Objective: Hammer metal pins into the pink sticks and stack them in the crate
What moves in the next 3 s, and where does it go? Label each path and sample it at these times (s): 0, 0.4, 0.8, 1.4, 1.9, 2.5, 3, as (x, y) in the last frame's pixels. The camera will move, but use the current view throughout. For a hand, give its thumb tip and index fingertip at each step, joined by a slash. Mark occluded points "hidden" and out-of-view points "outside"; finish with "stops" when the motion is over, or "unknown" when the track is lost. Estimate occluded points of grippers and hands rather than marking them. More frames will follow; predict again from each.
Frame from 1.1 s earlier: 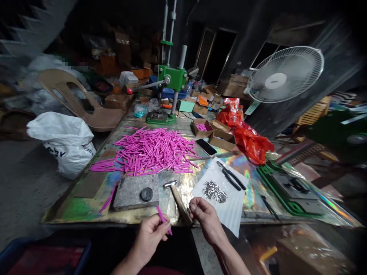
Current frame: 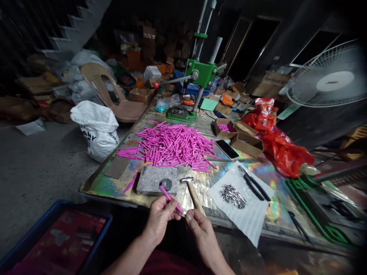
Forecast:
pink stick: (171, 200) (173, 201) (173, 201) (174, 201) (171, 200) (157, 179) (156, 178)
left hand: (178, 201)/(177, 203) (178, 202)/(178, 204) (179, 201)/(178, 204) (180, 203)/(179, 207) (177, 201)/(177, 204) (162, 180)/(161, 182) (160, 180)/(161, 181)
right hand: (187, 213)/(191, 225) (186, 213)/(190, 225) (186, 214)/(189, 226) (185, 212)/(188, 224) (183, 210)/(186, 218) (192, 209)/(192, 220) (195, 209)/(196, 219)

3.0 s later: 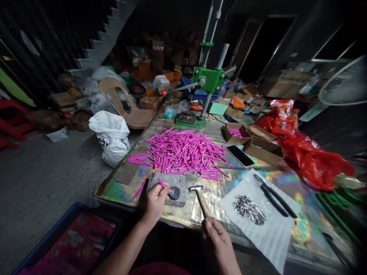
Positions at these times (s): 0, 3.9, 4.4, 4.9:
left hand: (168, 187)/(169, 189) (151, 168)/(152, 167) (146, 174)/(150, 173) (145, 189)/(150, 194)

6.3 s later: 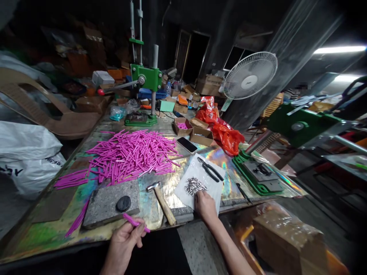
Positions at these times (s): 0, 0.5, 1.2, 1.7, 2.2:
pink stick: (136, 223) (135, 218) (129, 225) (132, 225) (114, 221)
small metal pin: hidden (176, 209) (145, 236) (146, 235) hidden
left hand: (146, 224)/(145, 225) (143, 218)/(144, 221) (137, 223)/(138, 227) (137, 224)/(140, 229) (122, 217)/(124, 220)
right hand: (197, 197)/(195, 199) (178, 210)/(180, 217) (147, 234)/(151, 236) (147, 233)/(152, 228) (145, 228)/(148, 226)

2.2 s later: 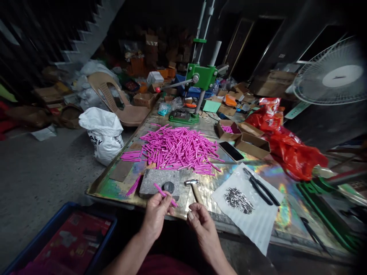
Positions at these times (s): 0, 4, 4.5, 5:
left hand: (172, 195)/(172, 198) (148, 165)/(146, 169) (142, 165)/(142, 167) (142, 188)/(143, 197)

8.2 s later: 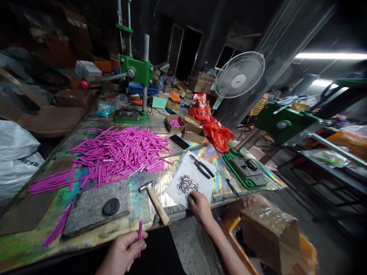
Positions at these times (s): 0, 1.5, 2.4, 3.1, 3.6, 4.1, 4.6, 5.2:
pink stick: (140, 238) (141, 242) (143, 243) (145, 235) (140, 235) (122, 230) (120, 230) (125, 229)
small metal pin: hidden (185, 200) (192, 197) (171, 212) (146, 231) (140, 239) stops
left hand: (146, 238)/(146, 238) (149, 242)/(147, 247) (150, 241)/(149, 249) (153, 236)/(152, 241) (148, 234)/(146, 246) (130, 228)/(132, 230) (127, 229)/(129, 228) (130, 228)/(133, 232)
right hand: (191, 196)/(188, 198) (185, 200)/(188, 205) (194, 194)/(197, 197) (173, 209)/(174, 216) (146, 232)/(151, 241) (142, 236)/(149, 248) (139, 237)/(145, 249) (140, 234)/(144, 246)

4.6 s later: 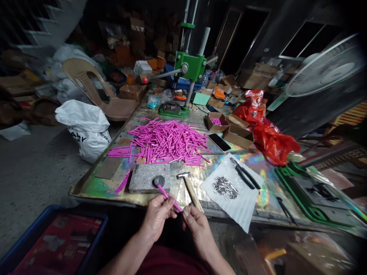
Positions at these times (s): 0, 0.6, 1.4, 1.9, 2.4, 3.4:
pink stick: (169, 198) (171, 199) (145, 176) (148, 176) (150, 177) (158, 173)
left hand: (176, 199)/(175, 200) (177, 199)/(177, 204) (149, 176)/(150, 177) (152, 176)/(152, 178) (153, 177)/(155, 180) (157, 175)/(161, 178)
right hand: (185, 209)/(186, 221) (184, 207)/(185, 218) (183, 205)/(185, 219) (185, 208)/(187, 223) (190, 206)/(191, 218) (193, 197)/(194, 199)

